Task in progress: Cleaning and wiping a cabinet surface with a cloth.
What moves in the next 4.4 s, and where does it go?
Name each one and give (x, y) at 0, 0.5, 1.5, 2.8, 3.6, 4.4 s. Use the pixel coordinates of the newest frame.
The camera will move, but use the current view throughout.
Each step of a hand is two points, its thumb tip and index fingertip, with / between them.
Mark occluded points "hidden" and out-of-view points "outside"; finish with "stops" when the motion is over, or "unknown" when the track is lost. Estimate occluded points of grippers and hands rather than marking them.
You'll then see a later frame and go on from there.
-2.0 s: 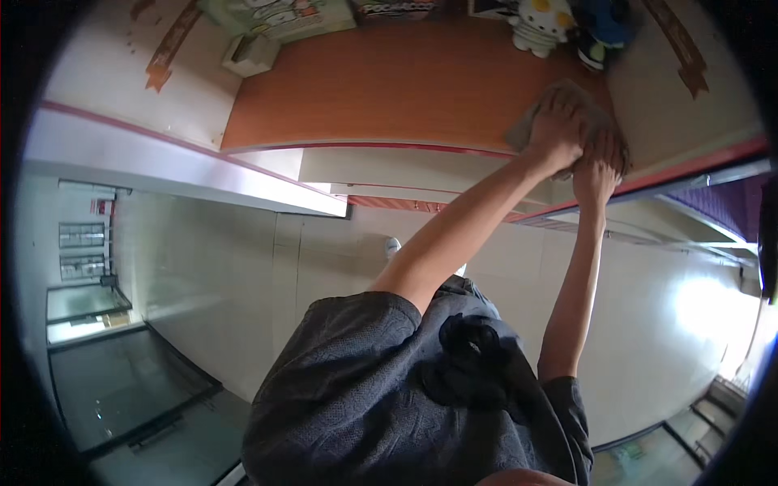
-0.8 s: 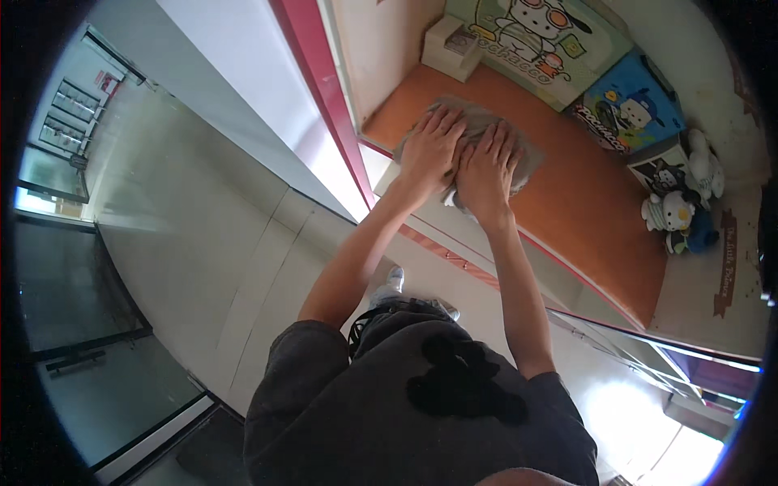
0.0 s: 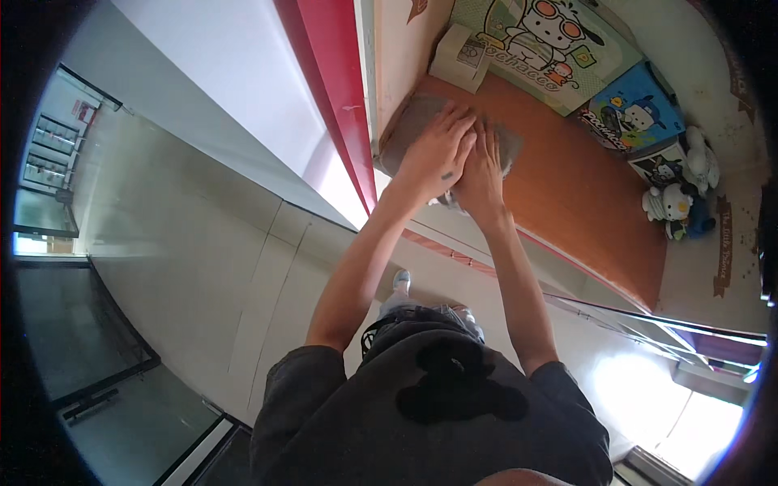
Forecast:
gray cleaning cloth: (446, 146) (447, 148) (565, 208) (648, 285) (619, 262) (487, 182)
left hand: (470, 139)/(468, 118) (455, 137)/(449, 121) (553, 174)/(540, 177) (651, 265)/(637, 272) (627, 259)/(619, 246) (461, 175)/(459, 159)
right hand: (447, 158)/(461, 126) (450, 152)/(464, 126) (547, 177)/(549, 162) (651, 274)/(654, 267) (604, 251)/(612, 237) (441, 184)/(449, 157)

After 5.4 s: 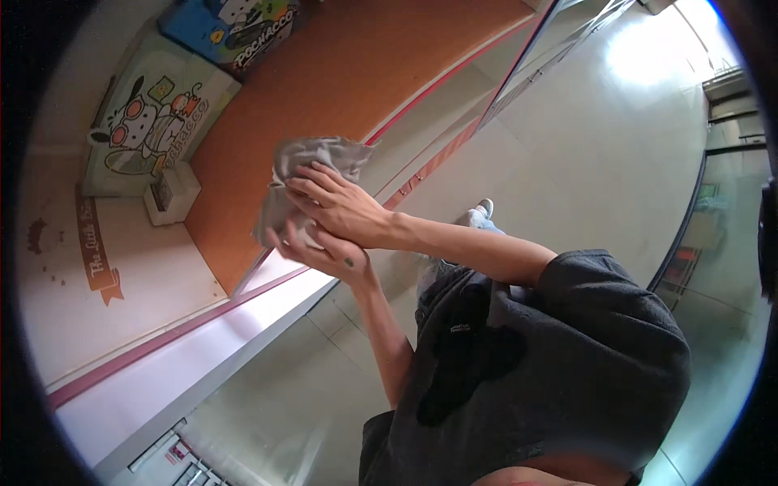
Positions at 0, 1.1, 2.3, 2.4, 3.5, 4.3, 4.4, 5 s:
gray cleaning cloth: (309, 185) (542, 142) (468, 249) (447, 230) (392, 164) (394, 168) (395, 167) (400, 159)
left hand: (311, 226)/(281, 221) (523, 167)/(527, 154) (430, 258)/(434, 254) (404, 239)/(407, 236) (392, 207)/(386, 204) (391, 204)/(388, 204) (395, 204)/(393, 203) (406, 149)/(397, 148)
right hand: (310, 221)/(290, 198) (552, 156)/(552, 142) (491, 222)/(494, 220) (469, 203)/(469, 202) (454, 171)/(450, 171) (432, 164)/(432, 161) (436, 167)/(436, 163) (443, 198)/(441, 198)

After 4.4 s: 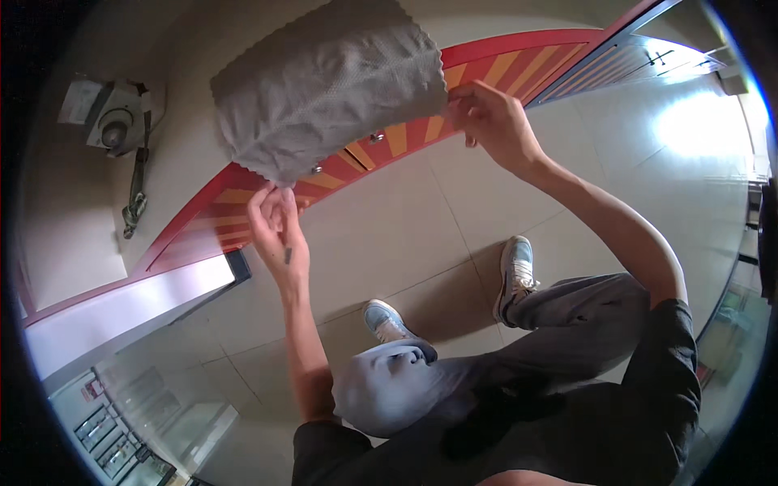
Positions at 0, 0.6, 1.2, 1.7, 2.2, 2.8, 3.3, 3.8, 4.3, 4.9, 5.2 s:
gray cleaning cloth: (328, 90) (344, 67) (344, 72) (272, 110) (271, 95) outside outside outside (513, 19) (567, 7) (500, 5)
left hand: (286, 194)/(284, 188) (360, 18)/(331, 12) (372, 26)/(341, 21) (278, 49)/(278, 24) (119, 201)/(113, 168) (124, 205)/(122, 168) (130, 197)/(129, 165) (142, 165)/(149, 135) (149, 162)/(158, 135) stops
right hand: (447, 116)/(448, 107) (437, 217)/(430, 214) (443, 242)/(435, 232) (424, 193)/(410, 191) (288, 102)/(265, 73) (193, 29)/(197, 17) outside outside (494, 24)/outside outside outside

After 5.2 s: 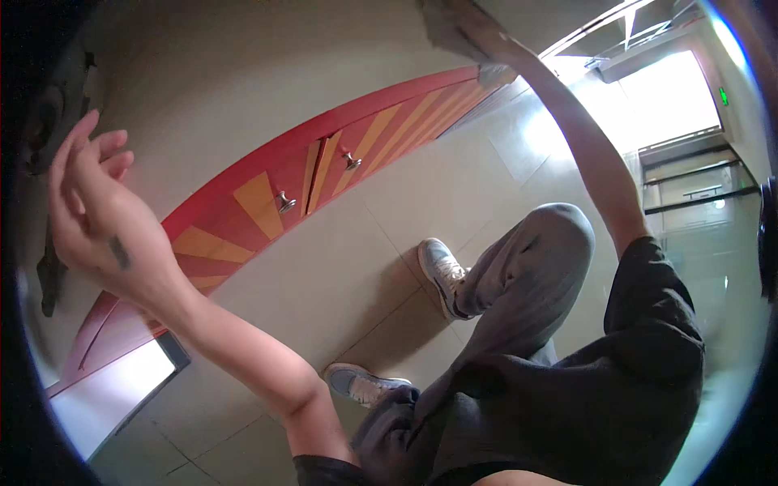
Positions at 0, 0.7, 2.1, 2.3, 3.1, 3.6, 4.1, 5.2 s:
gray cleaning cloth: (463, 34) (217, 68) (467, 10) (462, 1) (209, 57) (294, 26) (470, 13) (452, 25)
left hand: (78, 163)/(96, 125) (100, 144)/(116, 112) unknown
right hand: (432, 4)/outside (311, 16)/(276, 1) outside outside (147, 80)/(144, 58) (260, 21)/(258, 5) (461, 12)/outside (429, 24)/(415, 5)

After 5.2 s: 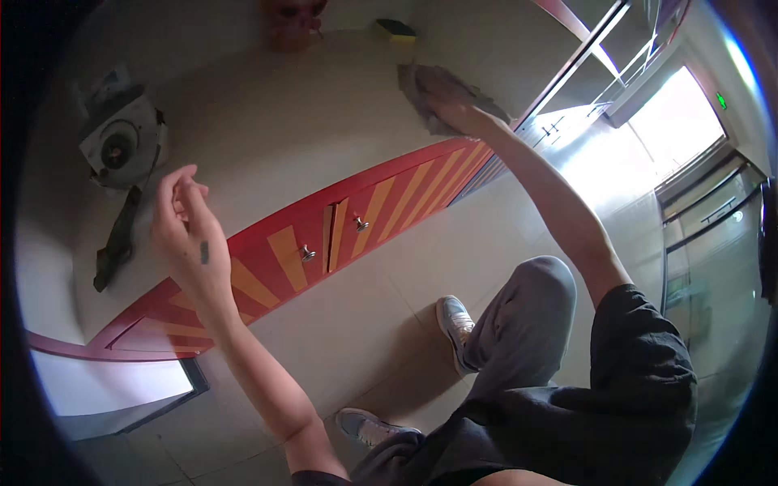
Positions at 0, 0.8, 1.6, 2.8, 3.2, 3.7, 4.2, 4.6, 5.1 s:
gray cleaning cloth: (447, 100) (257, 163) (458, 79) (420, 116) (266, 151) (244, 126) (398, 73) (472, 77) (468, 108)
left hand: (187, 185)/(195, 170) (175, 187)/(189, 169) (181, 187)/(184, 173) (208, 178)/(206, 165) (204, 182)/(203, 169) (195, 186)/(196, 171) (196, 189)/(197, 172) (193, 205)/(192, 194) (191, 178)/(201, 162)
right hand: (428, 101)/(415, 84) (222, 191)/(212, 173) (440, 78)/(432, 64) (409, 145)/(392, 125) (246, 198)/(224, 175) (195, 148)/(187, 133) (383, 68)/(376, 52) (417, 76)/(405, 60) (502, 151)/(500, 130)

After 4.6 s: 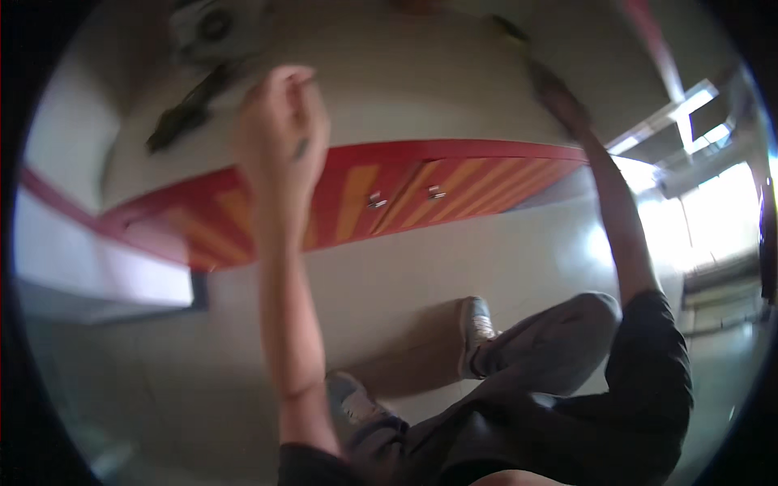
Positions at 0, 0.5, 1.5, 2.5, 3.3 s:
gray cleaning cloth: (556, 95) (548, 121) (493, 217) (566, 179) (497, 232)
left hand: (276, 118)/(278, 108) (291, 87)/(304, 77) (505, 203)/(504, 219) (455, 256)/(461, 265) unknown
right hand: (506, 77)/(497, 59) (568, 171)/(571, 151) (507, 209)/(497, 202) (581, 156)/(575, 155) (492, 213)/(495, 206)

